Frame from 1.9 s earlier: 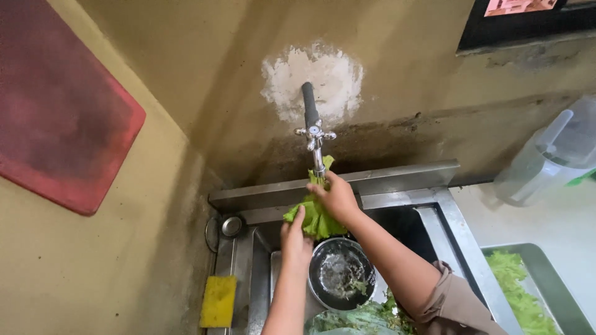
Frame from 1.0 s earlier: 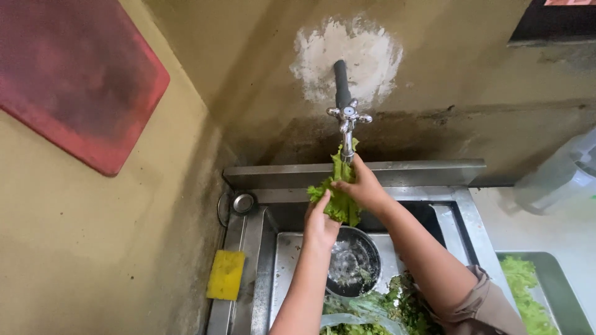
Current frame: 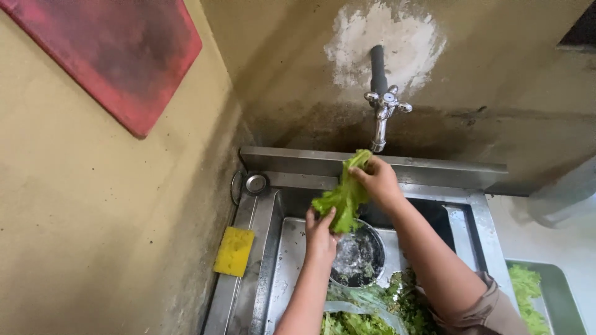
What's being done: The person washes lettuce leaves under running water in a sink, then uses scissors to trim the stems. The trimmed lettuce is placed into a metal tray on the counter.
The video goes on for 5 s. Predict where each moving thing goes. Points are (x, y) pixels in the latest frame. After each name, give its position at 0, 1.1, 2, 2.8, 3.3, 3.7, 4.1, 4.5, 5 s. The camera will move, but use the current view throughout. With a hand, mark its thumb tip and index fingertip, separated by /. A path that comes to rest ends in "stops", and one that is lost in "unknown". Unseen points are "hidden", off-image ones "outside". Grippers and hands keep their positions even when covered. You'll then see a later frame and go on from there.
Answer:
large green lettuce leaf: (345, 197) (346, 198) (355, 219) (363, 324) outside outside (375, 303) (368, 321) (371, 318)
left hand: (337, 205)/(321, 200) (342, 203)/(334, 194) (363, 217)/(339, 209) (321, 314)/(338, 325) outside outside outside outside outside
right hand: (347, 168)/(354, 166) (356, 190)/(361, 169) (367, 204)/(380, 183) (378, 331)/(374, 322) outside outside (386, 334)/(376, 328) outside/(365, 319) outside/(379, 308)

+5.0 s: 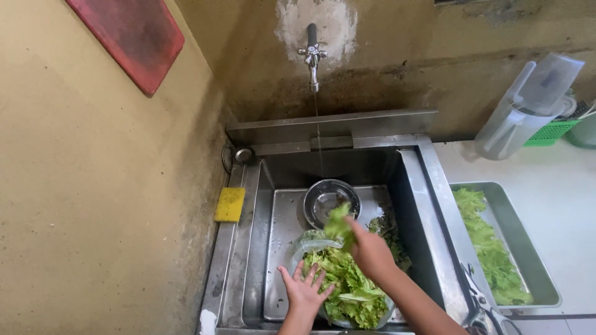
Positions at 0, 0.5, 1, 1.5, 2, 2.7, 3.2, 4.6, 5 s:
large green lettuce leaf: (339, 225) (333, 237) (282, 275) (318, 239) (318, 242) (300, 258) (302, 260) (314, 266) (316, 278)
left hand: (277, 267)/(302, 260) (272, 266)/(297, 265) (256, 269)/(285, 258) (254, 267)/(269, 259) (259, 272)/(282, 265) (305, 266)/(289, 266) (310, 267)/(307, 257) (280, 261)/(311, 255) (282, 259)/(323, 256)
right hand: (355, 246)/(344, 217) (348, 251)/(339, 221) (283, 299)/(285, 254) (322, 249)/(325, 235) (329, 252)/(321, 231) (308, 259)/(328, 237) (313, 270)/(310, 279) (320, 265)/(317, 259) (318, 271)/(316, 262)

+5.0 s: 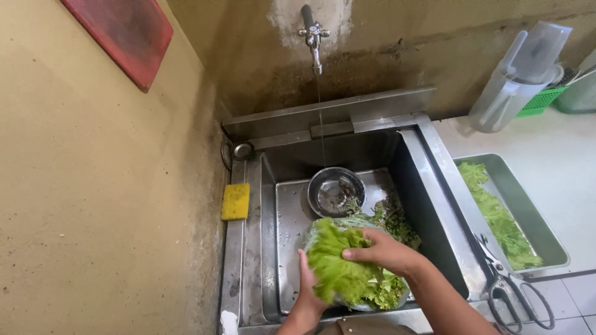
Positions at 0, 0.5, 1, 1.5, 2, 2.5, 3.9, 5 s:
large green lettuce leaf: (337, 262) (333, 258) (340, 262) (336, 259) (331, 251) (332, 259) (339, 246) (346, 247)
left hand: (299, 248)/(339, 241) (297, 248)/(317, 266) (296, 251)/(326, 249) (294, 254)/(322, 253) (296, 252)/(313, 265) (331, 258)/(321, 242) (339, 259)/(336, 248) (300, 252)/(330, 249)
right hand: (341, 254)/(335, 246) (343, 259)/(330, 258) (351, 261)/(351, 259) (340, 265)/(343, 266) (338, 252)/(333, 254) (340, 250)/(333, 243) (351, 243)/(348, 226) (345, 260)/(342, 248)

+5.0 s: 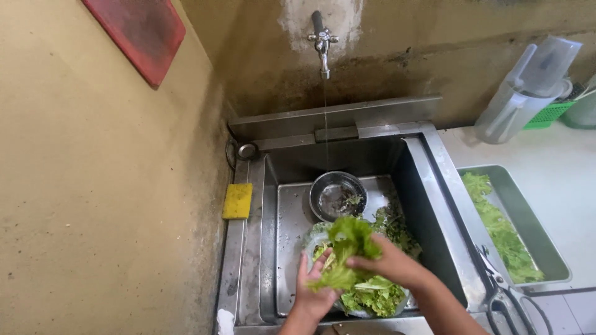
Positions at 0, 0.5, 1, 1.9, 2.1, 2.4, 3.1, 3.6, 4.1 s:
large green lettuce leaf: (346, 251) (353, 252) (349, 248) (371, 239) (353, 255) (359, 259) (371, 250) (365, 267) (368, 259)
left hand: (300, 254)/(331, 252) (298, 250)/(331, 249) (301, 248)/(335, 247) (299, 252)/(332, 251) (298, 252)/(335, 250) (306, 251)/(342, 249) (311, 259)/(345, 260) (315, 256)/(351, 258) (318, 254)/(351, 256)
right hand: (345, 264)/(342, 252) (351, 263)/(351, 257) (348, 256)/(352, 256) (364, 253)/(363, 240) (354, 263)/(356, 259) (366, 264)/(371, 248) (370, 264)/(365, 253) (369, 272)/(383, 250) (371, 266)/(374, 265)

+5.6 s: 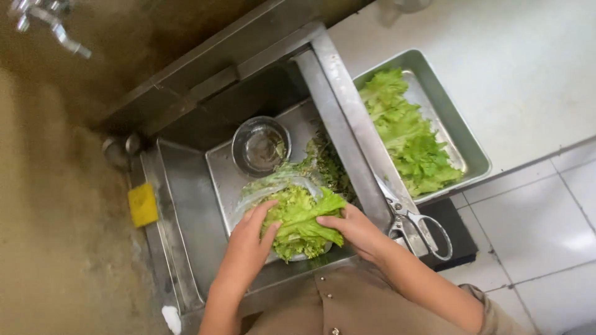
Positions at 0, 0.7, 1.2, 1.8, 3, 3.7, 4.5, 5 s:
large green lettuce leaf: (307, 218) (446, 117) (389, 84) (390, 77) (390, 87) stops
green lettuce leaf with pale stem: hidden hidden hidden hidden hidden hidden (282, 224) (256, 218)
left hand: (278, 224)/(278, 202) (397, 121)/(402, 127) (362, 95)/(363, 101) (366, 84)/(369, 90) (379, 103)/(369, 100) (305, 231)/(296, 239) (252, 246)/(252, 239) (247, 238)/(241, 222)
right hand: (316, 219)/(314, 207) (474, 109)/(479, 96) (414, 73)/(410, 57) (387, 89)/(392, 73) (415, 91)/(424, 79) (305, 231)/(301, 222) (273, 227)/(275, 219) (271, 219)/(272, 216)

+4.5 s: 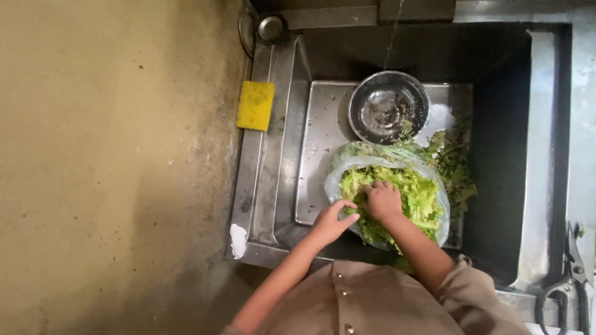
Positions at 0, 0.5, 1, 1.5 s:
green lettuce leaf with pale stem: (371, 201) (368, 188) (390, 189) (396, 201)
left hand: (358, 216)/(355, 207) (362, 207)/(355, 184) (359, 206)/(359, 200) (397, 203)/(383, 174)
right hand: (361, 200)/(364, 192) (380, 197)/(376, 191) (422, 183)/(417, 181) (403, 187)/(407, 174)

